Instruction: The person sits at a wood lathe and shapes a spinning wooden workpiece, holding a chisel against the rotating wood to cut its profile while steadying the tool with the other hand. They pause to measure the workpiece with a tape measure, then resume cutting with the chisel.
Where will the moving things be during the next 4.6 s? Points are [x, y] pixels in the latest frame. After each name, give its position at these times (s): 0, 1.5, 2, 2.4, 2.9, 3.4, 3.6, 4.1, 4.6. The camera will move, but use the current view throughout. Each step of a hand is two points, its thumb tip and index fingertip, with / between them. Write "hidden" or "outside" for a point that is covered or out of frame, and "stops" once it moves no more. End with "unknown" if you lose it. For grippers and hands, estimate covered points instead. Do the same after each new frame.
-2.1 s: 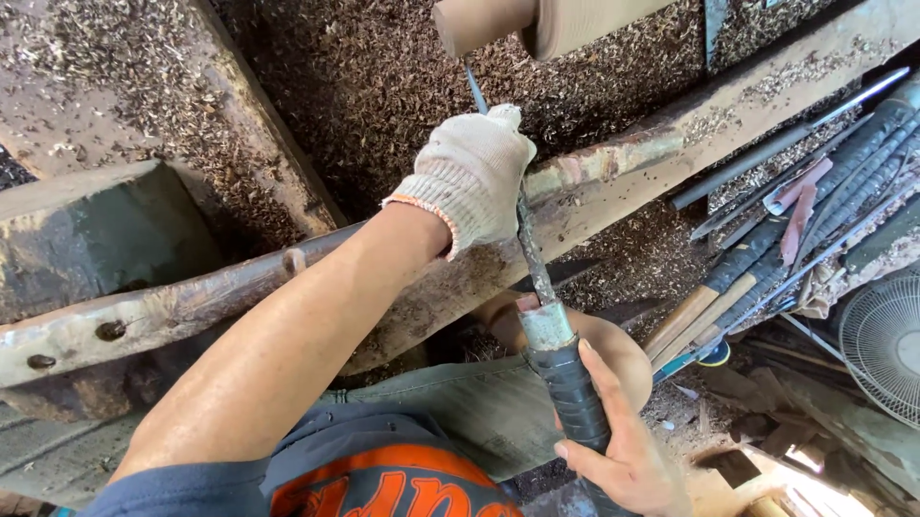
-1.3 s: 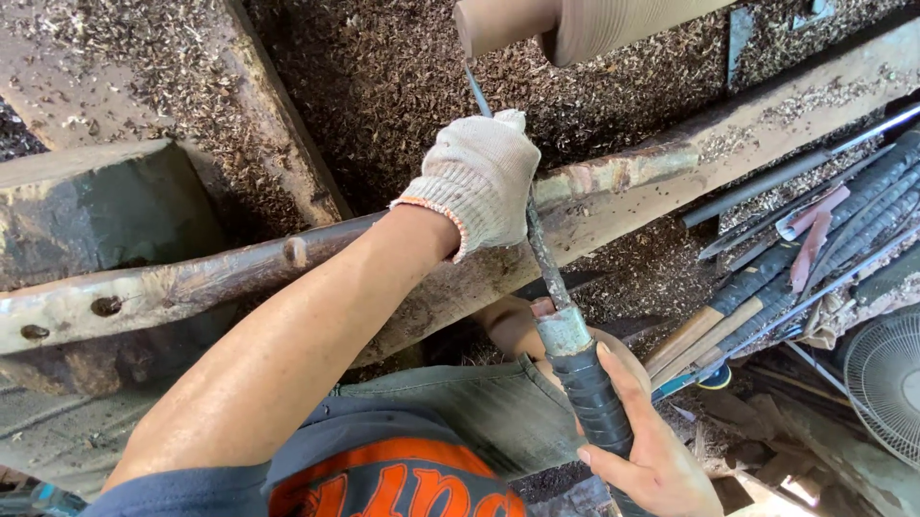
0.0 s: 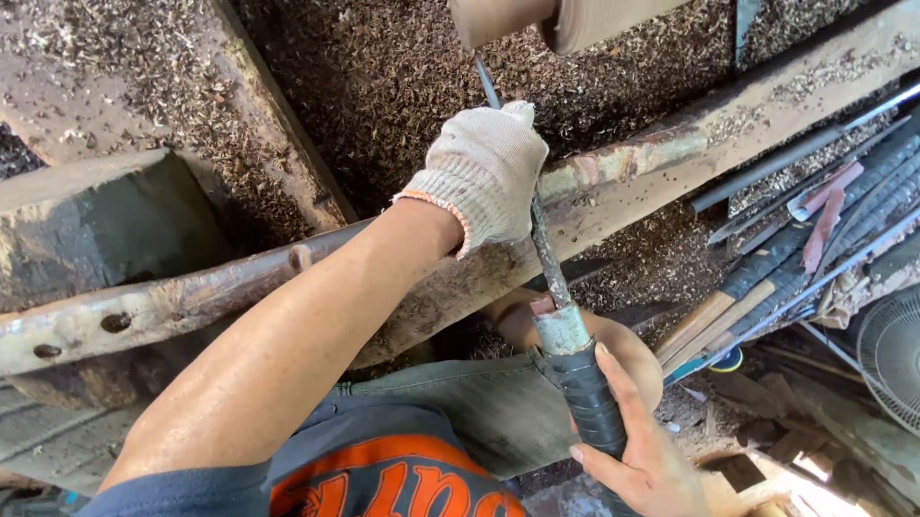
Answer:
long chisel with black-wrapped handle: [561, 323] [526, 335] [554, 330] [582, 320] [575, 319] [541, 329] [529, 332] [562, 324] [590, 315]
left hand: [514, 212]/[503, 171] [500, 221]/[496, 177] [512, 217]/[506, 178] [525, 214]/[514, 173] [524, 219]/[513, 176] [514, 211]/[522, 181] [507, 216]/[522, 179] [548, 176]/[546, 162] [546, 213]/[540, 184]
right hand: [580, 452]/[601, 348] [523, 469]/[562, 368] [564, 459]/[592, 362] [605, 445]/[624, 343] [594, 445]/[614, 343] [541, 459]/[576, 364] [520, 463]/[559, 367] [561, 458]/[589, 366] [608, 443]/[624, 354]

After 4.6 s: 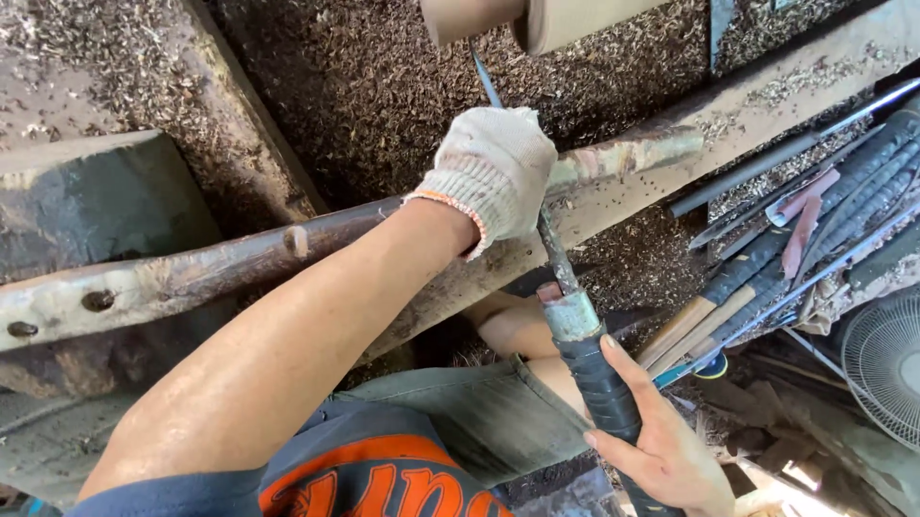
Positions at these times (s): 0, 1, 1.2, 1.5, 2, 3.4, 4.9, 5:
long chisel with black-wrapped handle: [571, 310] [527, 320] [541, 316] [558, 311] [547, 314] [496, 336] [511, 270] [516, 267]
left hand: [523, 205]/[516, 176] [506, 189]/[514, 167] [507, 193]/[515, 168] [516, 191]/[521, 166] [512, 198]/[519, 168] [448, 27]/outside [482, 153]/[498, 120] [480, 153]/[494, 122]
right hand: [592, 443]/[607, 351] [520, 453]/[555, 358] [544, 451]/[571, 355] [572, 441]/[593, 347] [549, 445]/[577, 352] [495, 466]/[520, 371] [481, 420]/[533, 321] [492, 420]/[539, 319]

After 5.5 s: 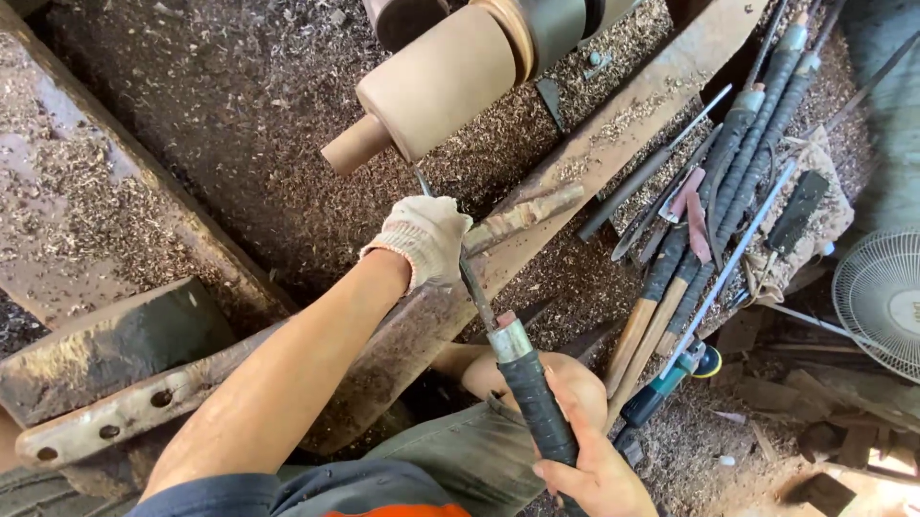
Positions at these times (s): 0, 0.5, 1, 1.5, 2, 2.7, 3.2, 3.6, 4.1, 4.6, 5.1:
long chisel with black-wrapped handle: [507, 337] [493, 347] [506, 339] [510, 331] [489, 344] [515, 335] [516, 334] [494, 342] [487, 345] [506, 336] [518, 328]
right hand: [537, 474]/[547, 371] [504, 481]/[526, 385] [531, 474]/[542, 375] [536, 465]/[545, 367] [492, 475]/[518, 385] [542, 462]/[549, 369] [543, 458]/[548, 366] [498, 477]/[523, 384] [487, 479]/[517, 388] [529, 467]/[542, 375] [548, 451]/[555, 362]

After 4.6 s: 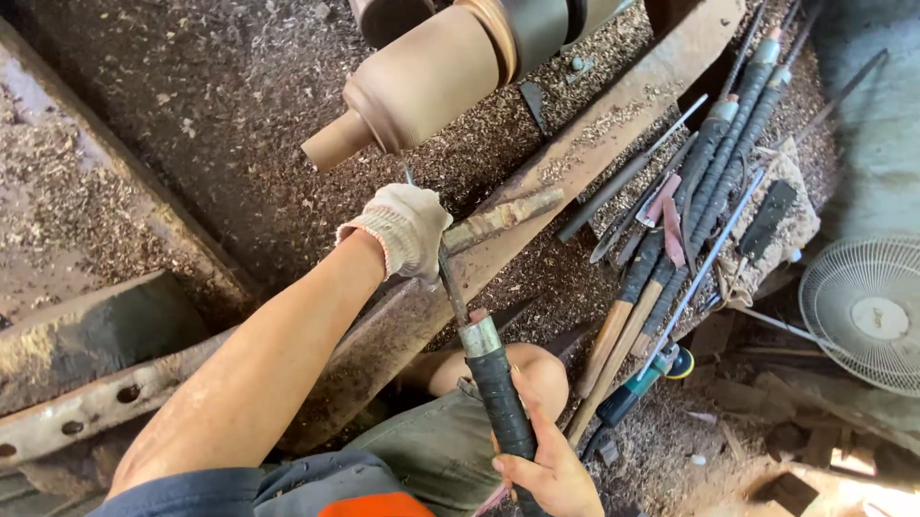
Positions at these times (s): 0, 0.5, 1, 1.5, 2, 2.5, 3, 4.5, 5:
long chisel with black-wrapped handle: [479, 335] [491, 327] [482, 324] [465, 342] [482, 334] [505, 321] [497, 321] [491, 320] [507, 309]
right hand: [497, 468]/[514, 375] [518, 451]/[527, 362] [508, 454]/[519, 358] [466, 476]/[498, 385] [505, 469]/[518, 374] [544, 444]/[543, 352] [532, 451]/[535, 354] [520, 450]/[530, 356] [550, 432]/[548, 339]

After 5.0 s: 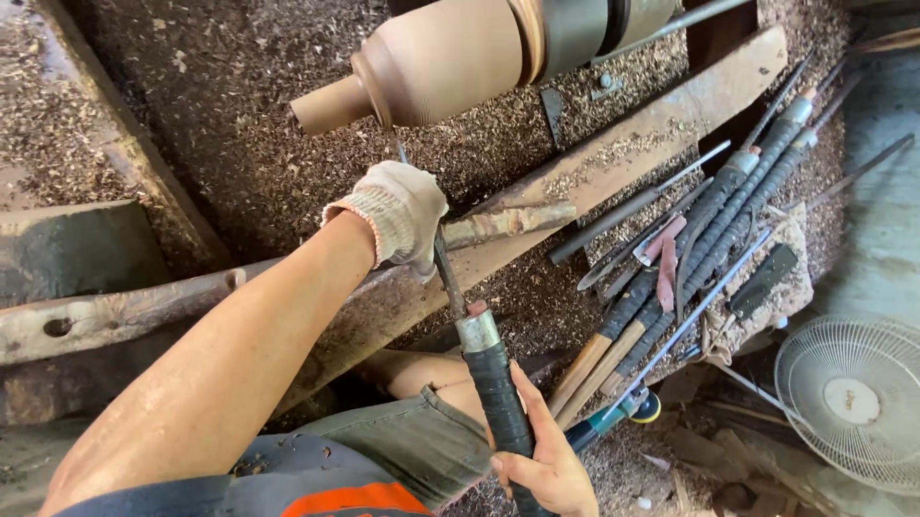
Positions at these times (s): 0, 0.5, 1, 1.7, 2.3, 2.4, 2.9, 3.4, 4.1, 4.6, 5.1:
long chisel with black-wrapped handle: [477, 327] [480, 319] [434, 355] [410, 357] [442, 358] [444, 357] [441, 356] [404, 362] [413, 359] [443, 355] [456, 353]
left hand: [414, 278]/[406, 233] [413, 268]/[431, 207] [406, 250]/[407, 232] [383, 267]/[391, 239] [394, 280]/[391, 246] [394, 281]/[390, 247] [391, 280]/[390, 244] [382, 269]/[389, 234] [377, 277]/[383, 239] [397, 278]/[396, 241] [403, 280]/[398, 239]
right hand: [495, 465]/[513, 367] [503, 456]/[518, 359] [422, 514]/[464, 404] outside/[431, 420] [429, 515]/[471, 412] [434, 514]/[474, 408] [430, 512]/[471, 405] outside/[420, 420] outside/[435, 421] [432, 512]/[474, 411] [454, 502]/[484, 402]

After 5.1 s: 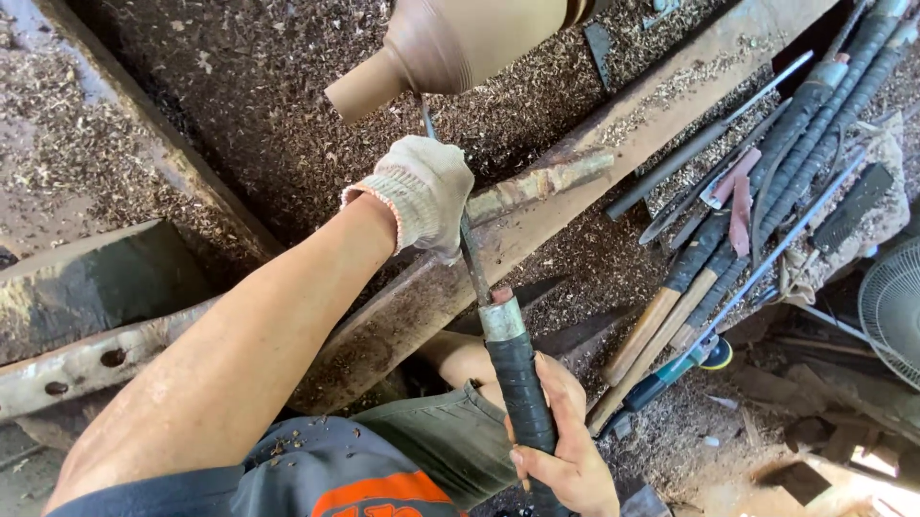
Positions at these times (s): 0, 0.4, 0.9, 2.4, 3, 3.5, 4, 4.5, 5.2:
long chisel with black-wrapped handle: [502, 316] [495, 319] [459, 335] [510, 318] [517, 317] [520, 316] [505, 328] [496, 356] [503, 329]
left hand: [439, 250]/[429, 208] [433, 257]/[425, 212] [414, 250]/[419, 213] [444, 262]/[438, 209] [448, 252]/[439, 208] [449, 251]/[439, 210] [449, 249]/[453, 207] [468, 219]/[480, 188] [453, 246]/[460, 205]
right hand: [515, 456]/[536, 360] [503, 463]/[530, 367] [432, 489]/[486, 393] [526, 458]/[552, 359] [539, 451]/[560, 352] [541, 453]/[563, 353] [516, 479]/[545, 380] outside/[543, 421] [536, 466]/[539, 359]

